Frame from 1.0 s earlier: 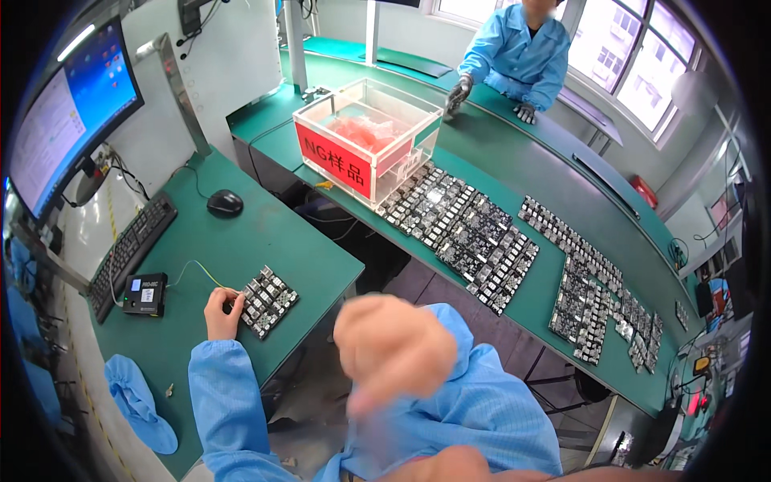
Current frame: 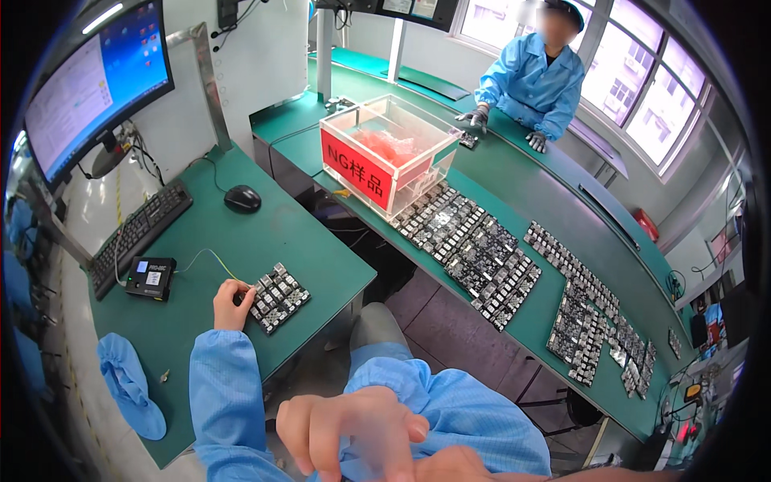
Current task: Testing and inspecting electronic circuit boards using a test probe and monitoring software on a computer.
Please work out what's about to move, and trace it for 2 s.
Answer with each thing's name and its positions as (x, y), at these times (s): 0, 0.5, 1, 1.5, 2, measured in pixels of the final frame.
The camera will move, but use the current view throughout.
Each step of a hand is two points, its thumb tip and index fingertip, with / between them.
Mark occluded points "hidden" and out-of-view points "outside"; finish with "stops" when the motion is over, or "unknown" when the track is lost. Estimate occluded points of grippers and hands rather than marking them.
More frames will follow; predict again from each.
left hand: (252, 292)/(244, 293) (253, 291)/(247, 292) (262, 290)/(255, 290) stops
right hand: (430, 433)/outside (452, 403)/(397, 477) (380, 422)/(301, 430) (390, 441)/(342, 439) (392, 415)/(355, 376)

